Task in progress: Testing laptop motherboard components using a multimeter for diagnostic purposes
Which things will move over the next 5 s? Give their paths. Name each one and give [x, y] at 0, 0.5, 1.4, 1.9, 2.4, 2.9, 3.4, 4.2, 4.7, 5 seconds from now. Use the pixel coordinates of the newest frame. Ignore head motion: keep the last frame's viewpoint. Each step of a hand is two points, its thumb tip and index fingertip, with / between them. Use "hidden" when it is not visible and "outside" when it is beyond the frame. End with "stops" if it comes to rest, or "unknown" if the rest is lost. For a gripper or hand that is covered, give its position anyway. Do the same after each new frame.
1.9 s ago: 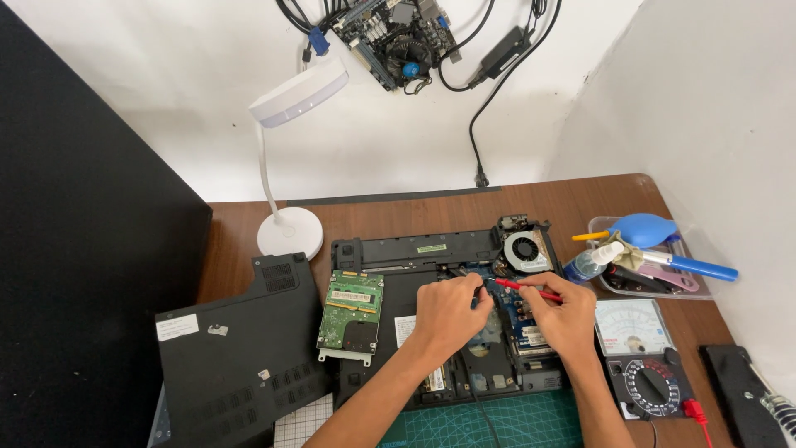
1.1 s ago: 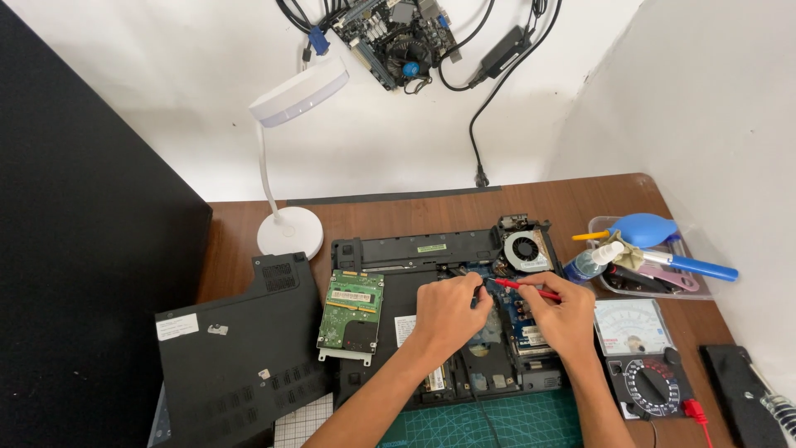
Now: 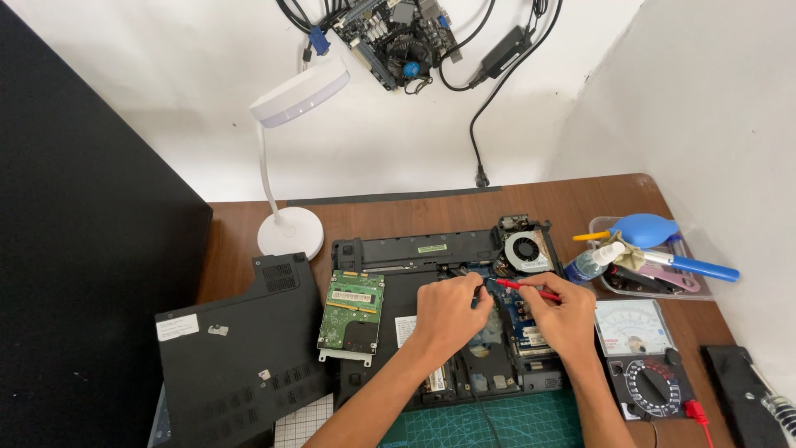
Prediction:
red multimeter probe: [526, 289] [526, 289] [533, 286] [531, 284] [536, 285] [537, 283] [535, 282] [552, 283] [543, 284] [541, 284]
left hand: [479, 290]/[480, 286] [478, 289]/[479, 285] [482, 286]/[482, 284] [482, 287]/[482, 284] [481, 286]/[482, 283] [484, 286]/[485, 281] [479, 289]/[485, 279] [482, 278]/[489, 271] stops
right hand: [526, 288]/[517, 284] [525, 287]/[518, 283] [534, 284]/[526, 282] [530, 284]/[523, 281] [535, 283]/[526, 280] [539, 283]/[529, 277] [535, 282]/[527, 277] [551, 281]/[544, 277] [546, 284]/[536, 280] [545, 282]/[533, 278]

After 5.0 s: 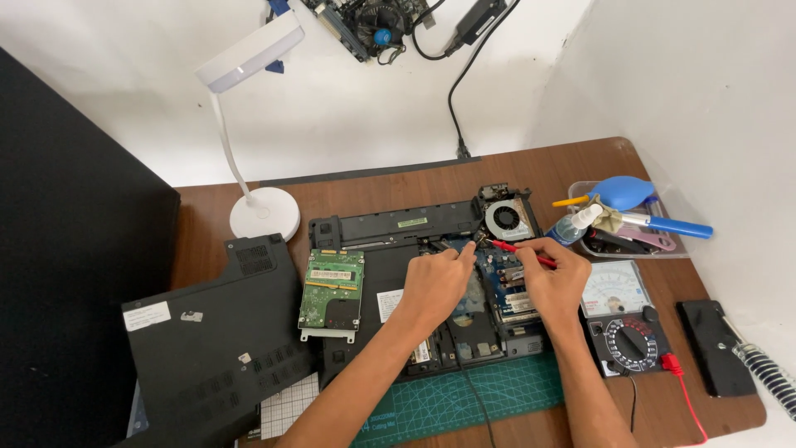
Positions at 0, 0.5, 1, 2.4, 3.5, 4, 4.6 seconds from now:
red multimeter probe: [522, 253] [519, 251] [521, 247] [506, 250] [521, 257] [517, 256] [502, 257]
black multimeter probe: hidden hidden hidden [466, 252] [464, 268] stops
left hand: [468, 260]/[472, 246] [468, 259]/[470, 246] [466, 251]/[467, 239] [465, 253]/[467, 242] [471, 258]/[474, 260] [466, 259]/[466, 254] [458, 262]/[457, 261]
right hand: [526, 250]/[514, 247] [519, 252]/[510, 249] [518, 250]/[516, 242] [505, 252]/[501, 247] [521, 254]/[518, 259] [520, 255]/[513, 252] [504, 259]/[499, 256]

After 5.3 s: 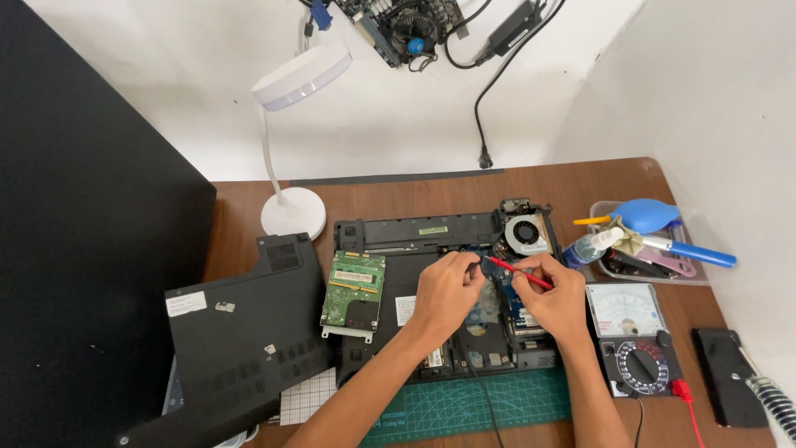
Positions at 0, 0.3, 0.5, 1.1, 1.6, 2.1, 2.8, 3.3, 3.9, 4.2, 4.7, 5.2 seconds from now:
red multimeter probe: [520, 273] [520, 274] [520, 274] [517, 272] [513, 269] [527, 273] [529, 273] [531, 275] [540, 281] [542, 281] [540, 279] [536, 278]
black multimeter probe: [470, 273] [472, 275] [472, 275] [472, 272] [473, 273] [476, 279] [483, 280] [486, 278] [488, 286] stops
left hand: [472, 267]/[475, 263] [475, 270]/[481, 263] [476, 270]/[482, 264] [478, 265]/[480, 263] [477, 267]/[480, 259] [482, 270]/[487, 265] [486, 276]/[490, 271] [489, 274]/[492, 270] [497, 279]/[494, 283] [500, 283]/[502, 285] [497, 282]/[499, 276] [495, 281]/[497, 276]
right hand: [519, 275]/[516, 270] [521, 273]/[516, 270] [519, 276]/[516, 271] [516, 273]/[513, 267] [508, 274]/[504, 264] [521, 273]/[518, 269] [529, 276]/[524, 269] [531, 275]/[524, 270] [542, 270]/[538, 286] [544, 272]/[540, 288] [547, 270]/[541, 287] [540, 273]/[528, 280]

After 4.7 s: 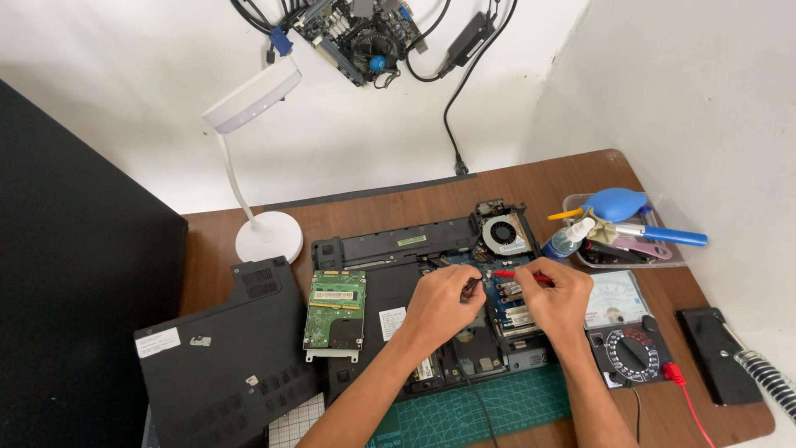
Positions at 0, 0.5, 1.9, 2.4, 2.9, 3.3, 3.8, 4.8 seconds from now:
right hand: [525, 266]/[521, 283] [519, 270]/[508, 278] [528, 266]/[517, 278] [523, 266]/[511, 269] [522, 265]/[512, 273] [521, 266]/[510, 269] [526, 267]/[514, 270] [523, 265]/[515, 273]

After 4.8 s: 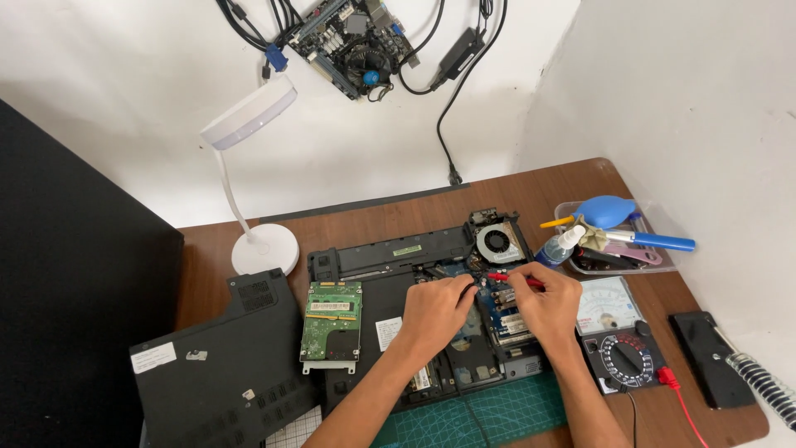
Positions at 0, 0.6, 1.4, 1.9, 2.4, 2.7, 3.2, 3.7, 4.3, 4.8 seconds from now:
red multimeter probe: [515, 279] [514, 283] [513, 280] [512, 278] [511, 277] [506, 280] [501, 278] stops
left hand: [471, 286]/[469, 285] [472, 286]/[470, 286] [471, 287]/[468, 285] [468, 285]/[466, 285] [469, 286]/[467, 283] [464, 284]/[461, 286] [460, 287]/[455, 292] stops
right hand: [515, 273]/[509, 280] [520, 273]/[511, 286] [518, 272]/[509, 280] [515, 274]/[507, 280] [513, 275]/[504, 278] [505, 277]/[500, 280] [499, 278]/[493, 277] stops

